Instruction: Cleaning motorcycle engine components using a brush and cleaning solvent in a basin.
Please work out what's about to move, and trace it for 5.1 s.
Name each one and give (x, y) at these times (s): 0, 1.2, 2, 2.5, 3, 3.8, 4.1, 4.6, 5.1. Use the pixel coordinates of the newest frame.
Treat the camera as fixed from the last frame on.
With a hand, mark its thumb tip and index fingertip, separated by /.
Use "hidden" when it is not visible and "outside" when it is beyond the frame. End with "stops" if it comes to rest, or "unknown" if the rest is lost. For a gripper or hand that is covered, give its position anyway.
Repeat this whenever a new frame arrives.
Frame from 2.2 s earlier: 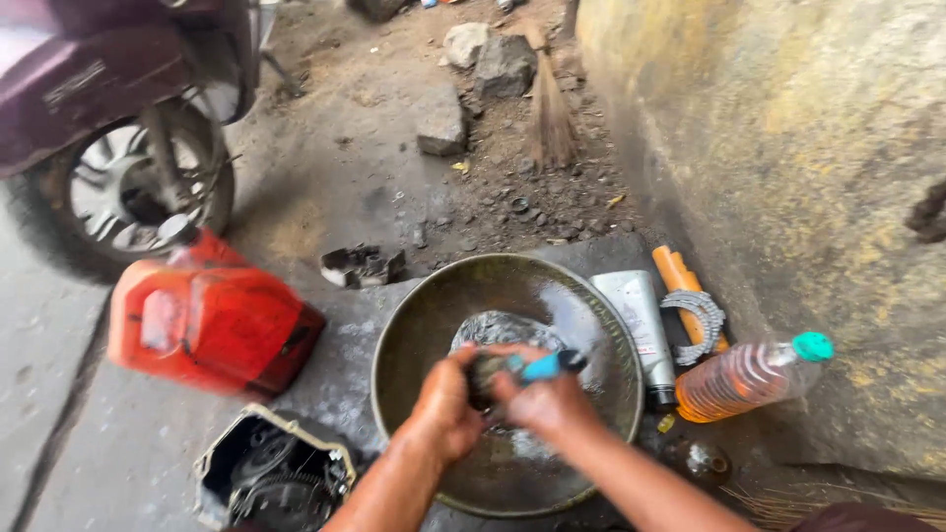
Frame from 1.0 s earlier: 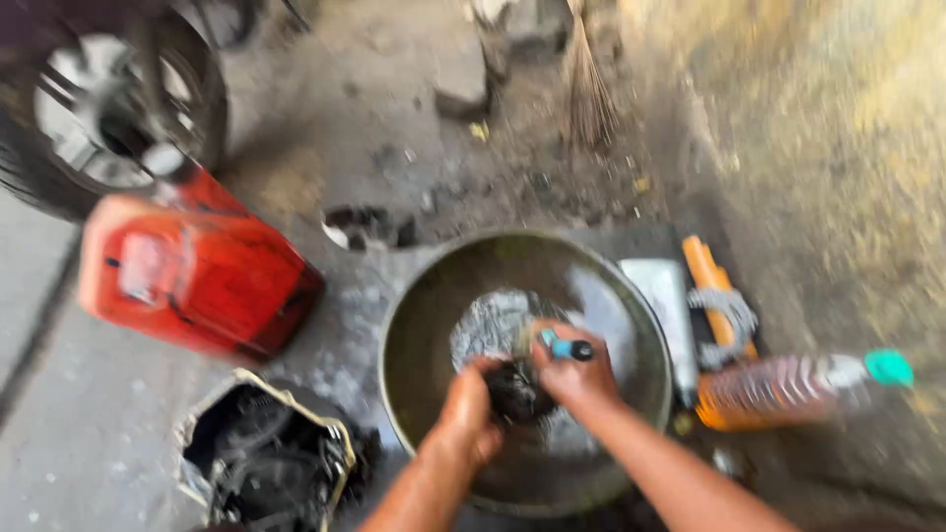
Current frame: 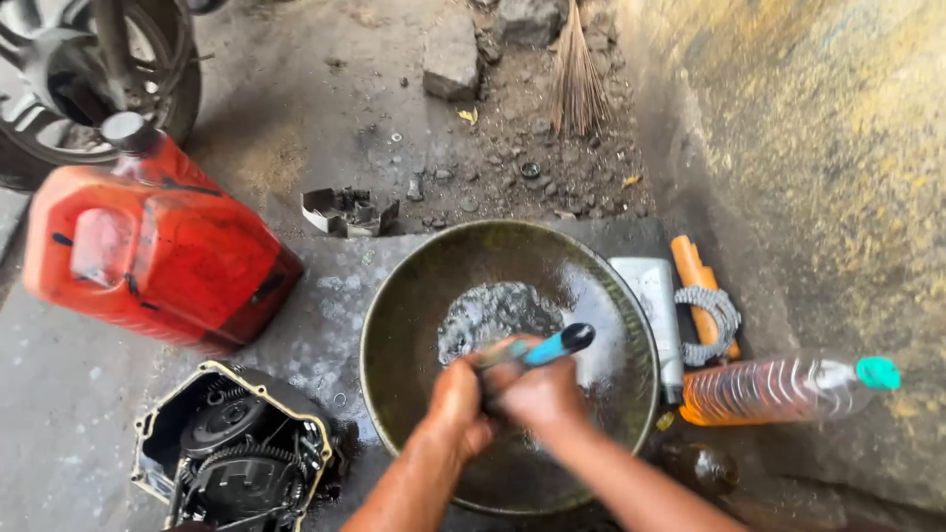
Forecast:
blue-handled paintbrush: (532, 355) (518, 350) (547, 345) (541, 323) (545, 341) (541, 327) (538, 333) (497, 336) (528, 326)
dark metal gear with bearing: (489, 386) (478, 376) (465, 364) (488, 377) (464, 363) (486, 377) (467, 367) (462, 379) (472, 383)
left hand: (475, 348)/(498, 349) (478, 340)/(514, 337) (451, 330)/(476, 335) (472, 336)/(499, 341) (451, 332)/(483, 338) (459, 348)/(480, 352) (449, 337)/(488, 344) (463, 345)/(486, 347) (449, 339)/(486, 341)
right hand: (487, 370)/(484, 354) (498, 357)/(497, 345) (516, 353)/(540, 362) (488, 349)/(490, 335) (527, 345)/(544, 346) (489, 359)/(503, 348) (524, 347)/(538, 346) (483, 361)/(497, 357) (488, 342)/(500, 336)

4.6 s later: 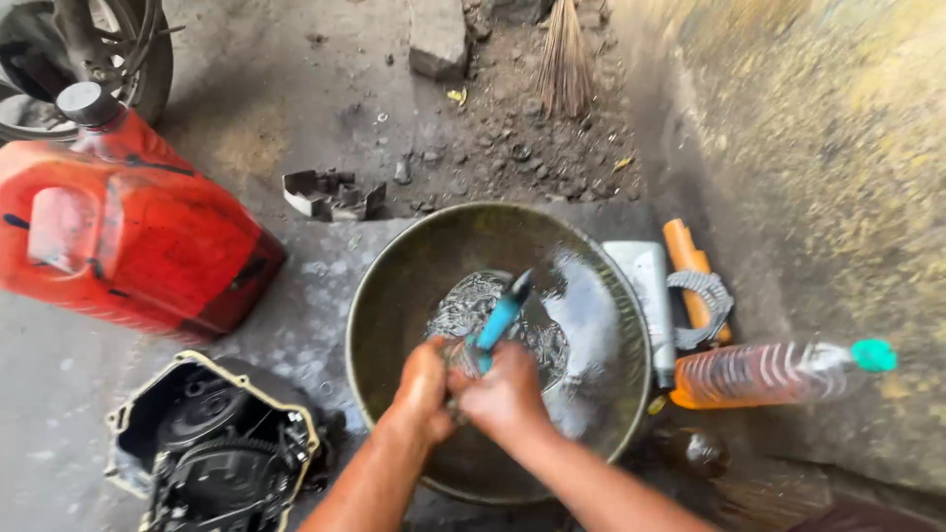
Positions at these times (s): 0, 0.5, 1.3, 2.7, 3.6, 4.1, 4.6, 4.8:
blue-handled paintbrush: (489, 334) (520, 324) (501, 314) (542, 332) (543, 345) (513, 337) (497, 327) (503, 321)
left hand: (454, 344)/(478, 345) (440, 338)/(478, 340) (455, 345)/(480, 345) (433, 330)/(466, 335) (464, 327)/(472, 340) (460, 337)/(486, 340) (449, 333)/(475, 334) (450, 333)/(479, 336)
right hand: (475, 360)/(489, 355) (480, 340)/(492, 334) (464, 343)/(475, 341) (505, 353)/(518, 352) (525, 359)/(540, 353) (480, 357)/(491, 346) (503, 327)/(510, 325) (475, 343)/(492, 333)

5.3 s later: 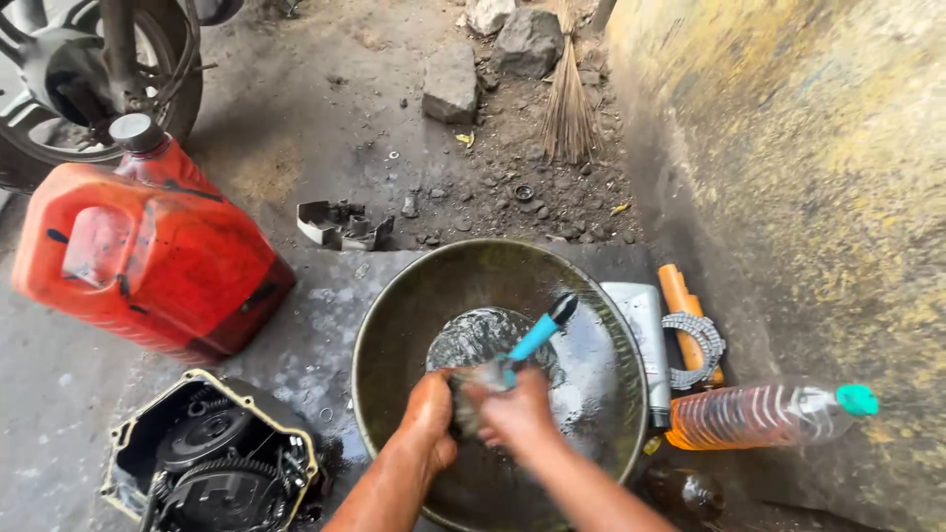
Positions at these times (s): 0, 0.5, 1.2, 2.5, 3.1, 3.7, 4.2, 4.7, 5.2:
blue-handled paintbrush: (516, 355) (504, 363) (545, 337) (490, 363) (515, 348) (527, 350) (503, 356) (523, 330) (539, 380)
dark metal gear with bearing: (463, 406) (455, 407) (486, 403) (444, 396) (459, 386) (458, 392) (448, 402) (466, 401) (452, 388)
left hand: (447, 371)/(468, 373) (450, 370)/(485, 365) (458, 373)/(487, 384) (450, 357)/(476, 362) (439, 359)/(469, 353) (447, 360)/(467, 357) (448, 363)/(478, 370) (454, 360)/(481, 366) (439, 347)/(464, 350)
right hand: (479, 388)/(490, 385) (505, 356)/(504, 354) (489, 375)/(500, 363) (492, 357)/(496, 355) (480, 361)/(497, 369) (484, 384)/(495, 385) (481, 374)/(488, 372) (483, 361)/(486, 355) (516, 391)/(527, 389)

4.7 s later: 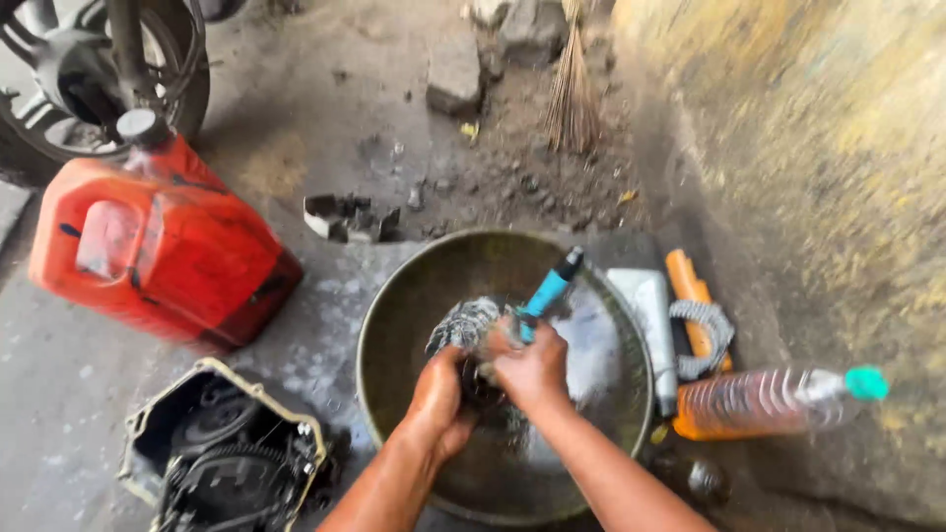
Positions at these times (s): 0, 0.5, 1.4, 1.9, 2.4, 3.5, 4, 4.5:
blue-handled paintbrush: (531, 312) (549, 361) (510, 346) (551, 359) (568, 329) (566, 322) (558, 330) (573, 309)
dark metal gear with bearing: (476, 383) (461, 370) (452, 366) (474, 373) (472, 361) (471, 359) (470, 339) (485, 352)
left hand: (463, 343)/(490, 348) (447, 330)/(472, 333) (438, 341)/(469, 331) (458, 332)/(477, 335) (488, 343)/(477, 338) (480, 348)/(464, 336) (489, 345)/(472, 319) (500, 359)/(498, 343)
right hand: (491, 343)/(494, 337) (526, 373)/(538, 371) (488, 359)/(492, 353) (530, 372)/(542, 367) (509, 346)/(518, 343) (510, 345)/(516, 351) (515, 343)/(525, 342) (522, 331)/(538, 334)

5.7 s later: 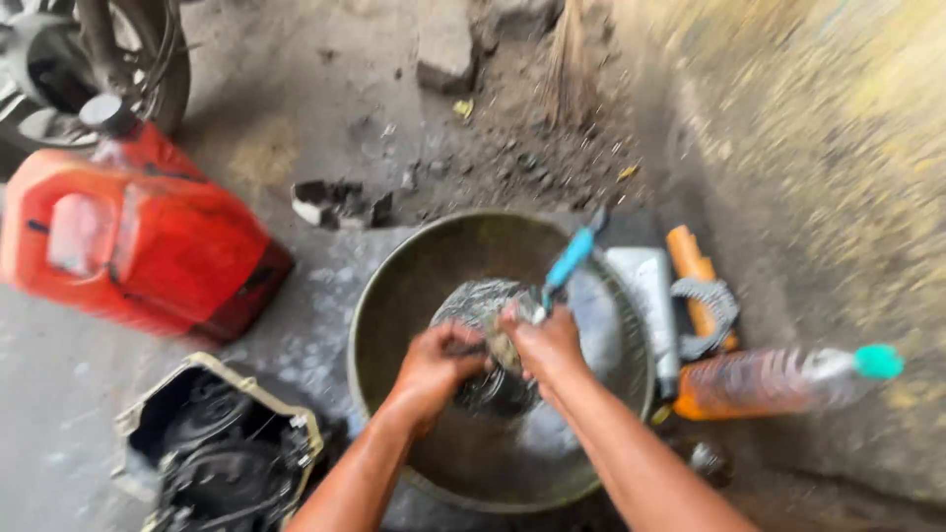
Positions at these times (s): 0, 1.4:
blue-handled paintbrush: (551, 287) (545, 322)
dark metal gear with bearing: (466, 352) (446, 339)
left hand: (492, 355)/(484, 336) (458, 319)/(460, 305)

